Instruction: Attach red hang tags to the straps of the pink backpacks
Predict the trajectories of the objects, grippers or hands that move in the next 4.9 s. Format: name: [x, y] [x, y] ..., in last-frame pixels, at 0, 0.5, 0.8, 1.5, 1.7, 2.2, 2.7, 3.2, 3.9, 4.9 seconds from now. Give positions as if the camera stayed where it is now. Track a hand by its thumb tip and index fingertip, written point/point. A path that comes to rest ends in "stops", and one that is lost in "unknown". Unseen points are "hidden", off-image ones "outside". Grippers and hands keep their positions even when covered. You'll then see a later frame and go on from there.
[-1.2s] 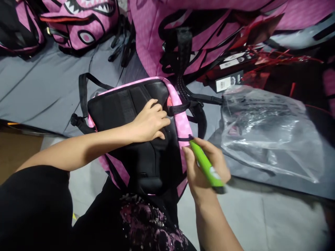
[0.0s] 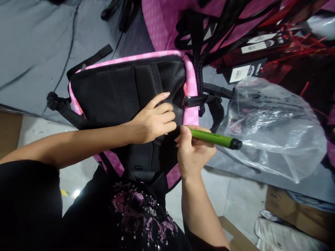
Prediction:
pink and black shark backpack: [135, 117] [135, 117] [136, 118] [147, 160] [179, 222] [166, 181] [161, 175] [160, 169] [160, 168] [163, 171]
green marker pen: [212, 138] [209, 138] [210, 138] [265, 244] [211, 232] [177, 207] [181, 170] [169, 159] [161, 152] [158, 155]
left hand: [171, 129]/[166, 131] [171, 127]/[166, 131] [171, 127]/[166, 131] [184, 171]/[164, 148] [162, 190]/[145, 169] [147, 140]/[167, 109] [150, 132]/[174, 110] [144, 127]/[162, 102] [143, 127]/[156, 98] [127, 136]/[147, 94]
right hand: [182, 127]/[183, 130] [181, 126]/[182, 130] [180, 126]/[182, 129] [208, 186]/[241, 175] [174, 188]/[170, 180] [157, 185]/[156, 170] [164, 160]/[163, 155] [157, 157]/[151, 150] [149, 148]/[146, 141] [147, 150]/[145, 145]

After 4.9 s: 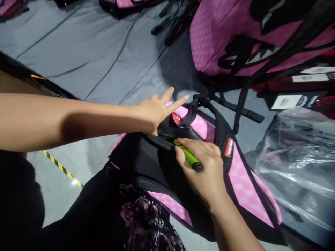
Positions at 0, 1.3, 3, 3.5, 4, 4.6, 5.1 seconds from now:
pink and black shark backpack: [188, 174] [186, 169] [168, 168] [190, 168] [179, 193] [178, 191] [173, 178]
green marker pen: [188, 155] [165, 144] outside outside outside [254, 207] [216, 143]
small black and pink card: hidden hidden hidden hidden outside [197, 152] [184, 127]
left hand: [157, 133]/[188, 97] [151, 121]/[182, 102] [154, 118]/[179, 98] [154, 123]/[188, 102] [181, 125]/[198, 103] [192, 157]/[180, 149] [153, 139]/[153, 131]
right hand: [178, 148]/[176, 144] [155, 139]/[155, 131] outside [317, 175]/[316, 187] outside [212, 176]/[210, 165] [212, 142]/[198, 135]

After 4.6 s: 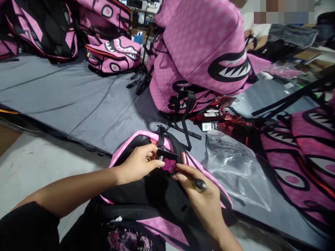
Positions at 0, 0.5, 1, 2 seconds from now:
pink and black shark backpack: [162, 192] [158, 187] [151, 169] [150, 176]
green marker pen: [198, 184] [176, 154] [147, 158] [134, 151]
small black and pink card: [167, 160] [158, 146] hidden hidden
left hand: [165, 163]/[158, 160] [140, 159]/[139, 152] [134, 160]/[131, 142] [131, 160]/[128, 147]
right hand: [177, 173]/[175, 168] [174, 154]/[166, 151] [155, 154]/[148, 157] [137, 153]/[133, 155]

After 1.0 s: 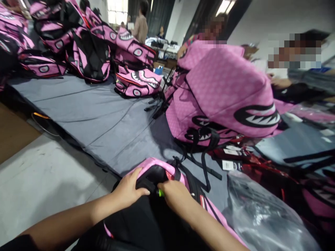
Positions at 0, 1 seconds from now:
pink and black shark backpack: [165, 209] [163, 219]
green marker pen: [161, 192] [149, 181]
right hand: [170, 190]/[162, 191] [152, 185]/[147, 186]

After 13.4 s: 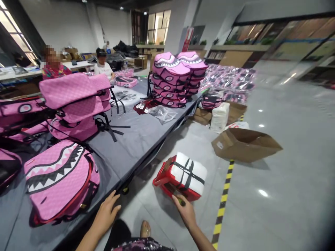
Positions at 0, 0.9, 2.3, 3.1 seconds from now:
green marker pen: [181, 201] [169, 117] [154, 108] [154, 108]
clear plastic bag: [163, 113] [163, 113] [143, 125] [147, 114]
red stool with white cushion: [182, 178] [185, 142] hidden hidden
left hand: [117, 206]/[119, 197] [143, 138]/[140, 137] [147, 129]/[141, 129] [155, 104]/[153, 105]
right hand: [171, 189]/[171, 189] [162, 125]/[162, 123] [166, 118]/[164, 118] [176, 106]/[174, 109]

